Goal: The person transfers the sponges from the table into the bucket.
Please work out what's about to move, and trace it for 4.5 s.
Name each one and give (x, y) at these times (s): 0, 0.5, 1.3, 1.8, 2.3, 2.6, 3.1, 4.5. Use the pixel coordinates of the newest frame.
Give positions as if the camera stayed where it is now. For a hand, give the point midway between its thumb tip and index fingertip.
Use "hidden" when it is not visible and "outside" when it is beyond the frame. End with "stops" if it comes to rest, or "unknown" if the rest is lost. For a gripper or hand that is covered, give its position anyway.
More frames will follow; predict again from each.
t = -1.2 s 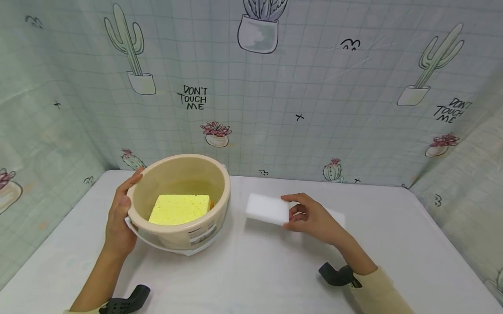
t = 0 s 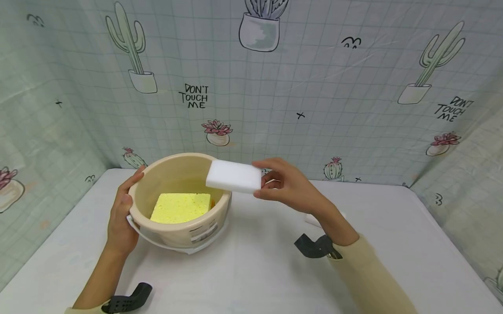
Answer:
white rectangular sponge: (233, 176) (209, 173) (187, 171) (186, 174) (184, 175) (184, 174) (198, 188) (198, 188)
right hand: (252, 182) (229, 177) (206, 174) (206, 173) (205, 175) (204, 174) (207, 170) (306, 188)

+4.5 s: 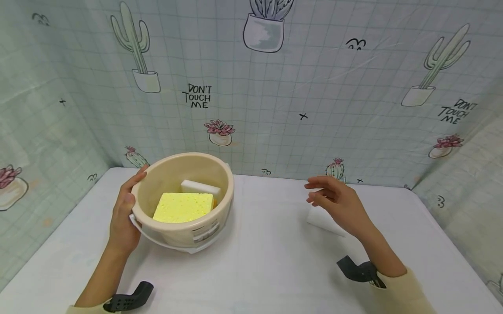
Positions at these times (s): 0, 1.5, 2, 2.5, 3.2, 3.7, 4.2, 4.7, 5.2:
right hand: (309, 189) (347, 220) (345, 222) (344, 222) (345, 223) (345, 223) (345, 223) (344, 222) (339, 218)

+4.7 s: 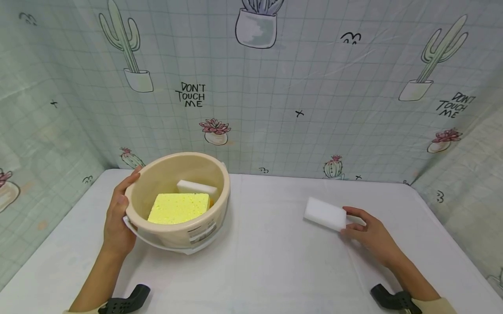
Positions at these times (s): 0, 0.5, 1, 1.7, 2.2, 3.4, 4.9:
white rectangular sponge: (325, 214) (321, 211) (309, 201) (284, 182) (260, 173) (191, 166) (186, 175)
right hand: (342, 220) (337, 216) (325, 206) (302, 188) (280, 178) (211, 164) (202, 171)

